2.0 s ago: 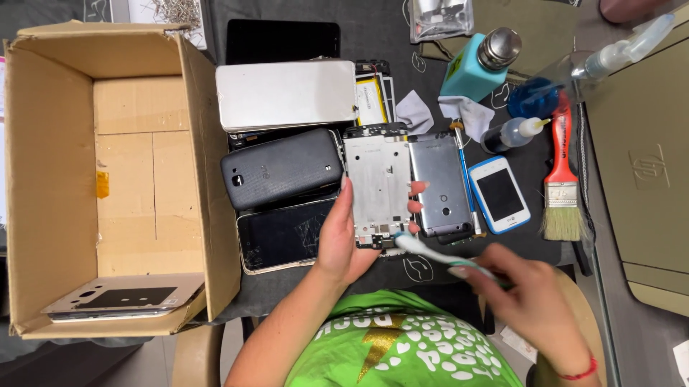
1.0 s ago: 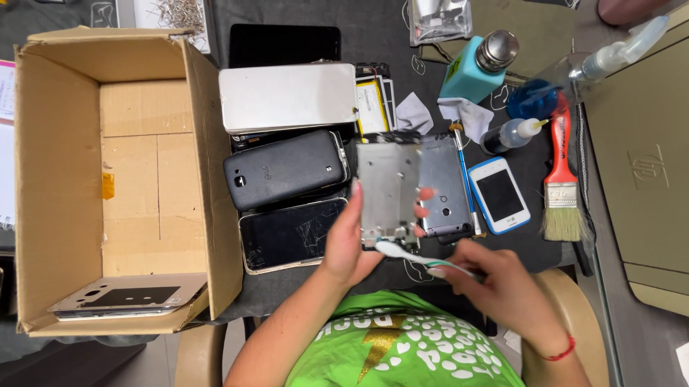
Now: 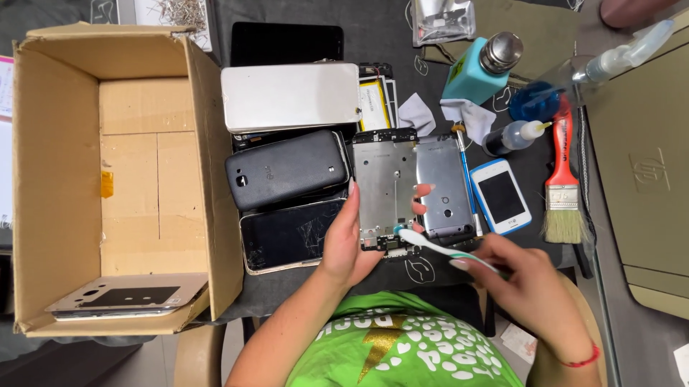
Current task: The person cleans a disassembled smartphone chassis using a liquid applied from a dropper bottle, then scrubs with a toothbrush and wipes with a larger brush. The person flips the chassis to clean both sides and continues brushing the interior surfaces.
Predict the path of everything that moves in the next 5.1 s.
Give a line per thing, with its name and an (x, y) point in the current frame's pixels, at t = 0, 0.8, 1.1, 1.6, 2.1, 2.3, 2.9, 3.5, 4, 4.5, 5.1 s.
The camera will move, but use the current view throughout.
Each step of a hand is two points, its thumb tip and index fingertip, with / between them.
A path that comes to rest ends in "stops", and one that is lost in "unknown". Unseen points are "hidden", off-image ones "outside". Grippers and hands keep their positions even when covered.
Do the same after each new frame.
metal smartphone chassis: (385, 192) (398, 195) (396, 194) (397, 194) (394, 193) (391, 192) (399, 195) (395, 194) (391, 192) (393, 193) (398, 195)
white and green toothbrush: (450, 253) (448, 252) (418, 257) (418, 259) (424, 258) (417, 259) (421, 261) (447, 260) (455, 256) (506, 203) (484, 184)
left hand: (355, 183)/(408, 170) (372, 190)/(423, 185) (368, 187)/(419, 179) (369, 187)/(420, 179) (365, 185)/(417, 176) (362, 183)/(416, 176) (371, 187)/(424, 182) (365, 185)/(418, 176) (361, 182)/(415, 173) (360, 185)/(414, 174) (367, 186)/(419, 182)
right hand: (461, 264)/(486, 279) (457, 264)/(478, 277) (425, 266)/(446, 279) (424, 267)/(445, 280) (431, 268)/(452, 278) (425, 268)/(452, 277) (428, 268)/(455, 278) (456, 268)/(477, 280) (462, 267)/(482, 281) (506, 231)/(514, 223) (483, 206)/(487, 187)

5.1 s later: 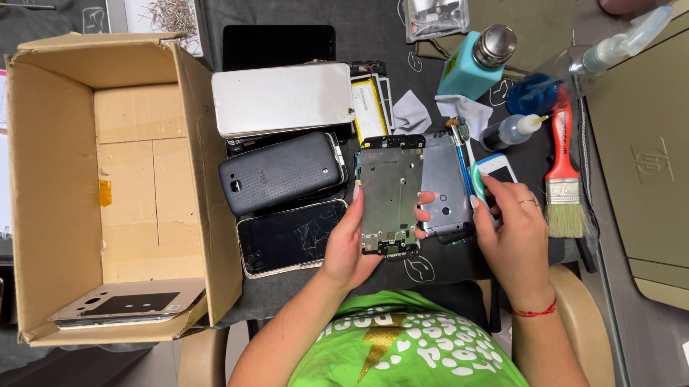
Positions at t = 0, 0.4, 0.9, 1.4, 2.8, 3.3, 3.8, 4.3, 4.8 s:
metal smartphone chassis: (391, 195) (391, 196) (390, 195) (378, 204) (354, 200) (356, 202) (356, 200) (370, 203) (368, 200)
red-handled paintbrush: (562, 168) (562, 168) (569, 167) (632, 219) (472, 295) (468, 274) (499, 277) (469, 307) (469, 291)
left hand: (360, 186)/(413, 180) (362, 189)/(414, 179) (359, 189)/(411, 177) (351, 203)/(405, 169) (320, 228)/(381, 164) (314, 216)/(386, 163) (317, 212)/(390, 164) (334, 219)/(400, 169) (328, 206)/(402, 171)
right hand: (480, 202)/(483, 183) (567, 197)/(575, 179) (548, 188)/(586, 167) (608, 215)/(634, 210) (423, 271)/(415, 276) (428, 263)/(415, 277) (462, 233)/(453, 253) (429, 270)/(429, 277) (423, 280)/(408, 288)

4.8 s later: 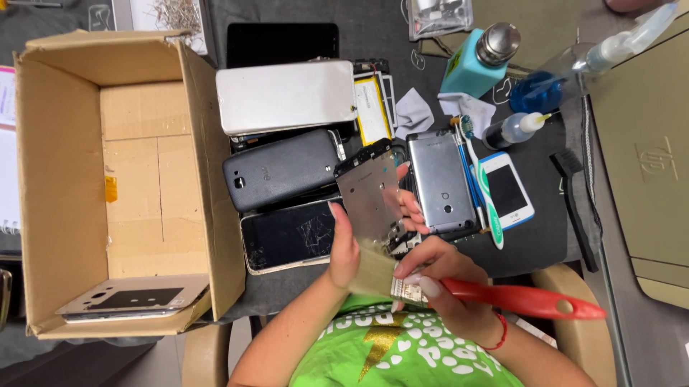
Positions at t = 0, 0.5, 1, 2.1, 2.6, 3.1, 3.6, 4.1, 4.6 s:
metal smartphone chassis: (371, 199) (382, 201) (378, 201) (407, 214) (407, 217) (406, 214) (412, 226) (409, 242) (409, 237)
red-handled paintbrush: (472, 291) (475, 268) (509, 278) (528, 248) (550, 216) (557, 245) (534, 246) (536, 250) (533, 243)
left hand: (331, 205)/(405, 170) (350, 203)/(416, 179) (341, 194)/(415, 175) (375, 204)/(440, 199) (380, 203)/(446, 220) (377, 204)/(441, 211) (403, 215)/(440, 211) (409, 224)/(444, 229) (400, 215)/(442, 245)
right hand: (426, 280)/(410, 287) (439, 252)/(428, 265) (466, 241)/(452, 251) (499, 209)/(476, 225) (551, 180)/(513, 189) (552, 213)/(522, 218) (525, 211)/(488, 220) (543, 227)/(491, 231) (533, 220)/(498, 224)

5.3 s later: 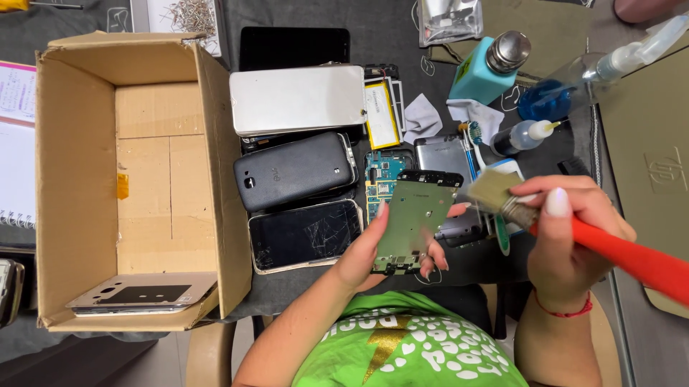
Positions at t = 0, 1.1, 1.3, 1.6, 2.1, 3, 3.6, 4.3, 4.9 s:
metal smartphone chassis: (415, 223) (412, 222) (409, 221) (411, 218) (407, 215) (411, 219) (406, 217) (403, 213) (398, 208)
red-handled paintbrush: (576, 231) (508, 270) (491, 278) (506, 267) (493, 287) (476, 285) (511, 257) (521, 245) (513, 284)
left hand: (386, 203)/(453, 202) (384, 208)/(421, 207) (376, 205)/(410, 204) (378, 192)/(423, 192) (377, 191)/(443, 196) (379, 194)/(411, 193) (380, 195)/(418, 187) (376, 191)/(414, 181) (368, 185)/(422, 176)
right hand: (558, 194)/(535, 210) (453, 222)/(430, 229) (435, 232)/(419, 234) (439, 239)/(421, 255) (414, 317)/(418, 275) (408, 257)/(418, 242) (441, 221)/(463, 218) (442, 219)/(459, 211) (433, 271)/(455, 264)

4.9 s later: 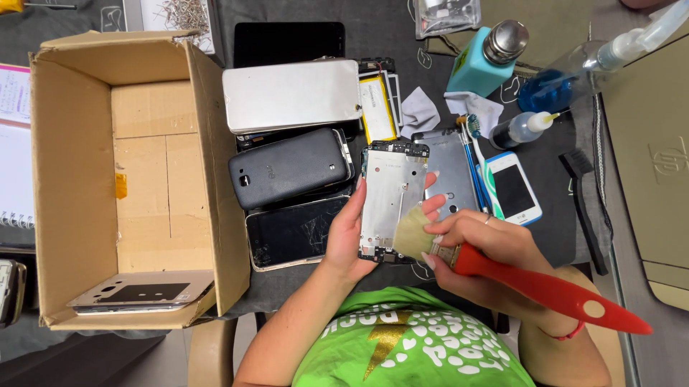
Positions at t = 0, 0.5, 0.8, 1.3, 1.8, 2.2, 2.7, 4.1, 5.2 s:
metal smartphone chassis: (393, 201) (388, 201) (382, 197) (384, 194) (383, 194) (380, 194) (381, 203) (356, 204) (357, 200)
red-handled paintbrush: (508, 276) (531, 276) (466, 296) (457, 300) (460, 301) (469, 285) (536, 256) (494, 293) (472, 317)
left hand: (362, 179)/(418, 168) (359, 180)/(415, 168) (350, 179)/(405, 164) (359, 183)/(395, 160) (363, 192)/(391, 163) (351, 182)/(405, 165) (361, 204)/(392, 159) (374, 204)/(369, 154) (348, 207)/(368, 151)
right hand: (428, 264)/(449, 257) (439, 275)/(455, 260) (395, 278)/(408, 264) (390, 301)/(399, 285) (386, 290)/(396, 276) (403, 273)/(416, 266) (453, 238)/(464, 239) (431, 273)/(436, 281) (414, 278)/(411, 277)

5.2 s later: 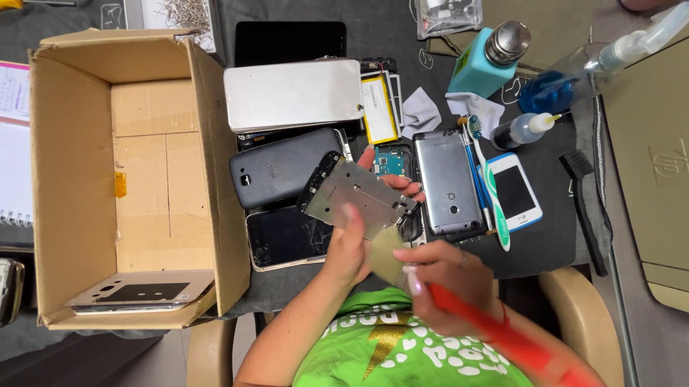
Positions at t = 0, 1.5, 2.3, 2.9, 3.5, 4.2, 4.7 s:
metal smartphone chassis: (358, 200) (381, 199) (394, 197) (394, 202) (402, 205) (401, 203) (408, 206)
red-handled paintbrush: (474, 317) (471, 298) (487, 260) (483, 267) (503, 264) (515, 256) (486, 258)
left hand: (350, 206)/(370, 151) (322, 196)/(418, 168) (347, 184)/(404, 169) (344, 181)/(410, 164) (358, 194)/(420, 181) (359, 191)/(429, 176) (360, 197)/(437, 230)
right hand: (415, 278)/(413, 277) (409, 262)/(403, 261) (458, 225)/(467, 219) (446, 236)/(454, 213) (475, 229)/(482, 229) (488, 208)/(494, 216) (459, 221)/(471, 216)

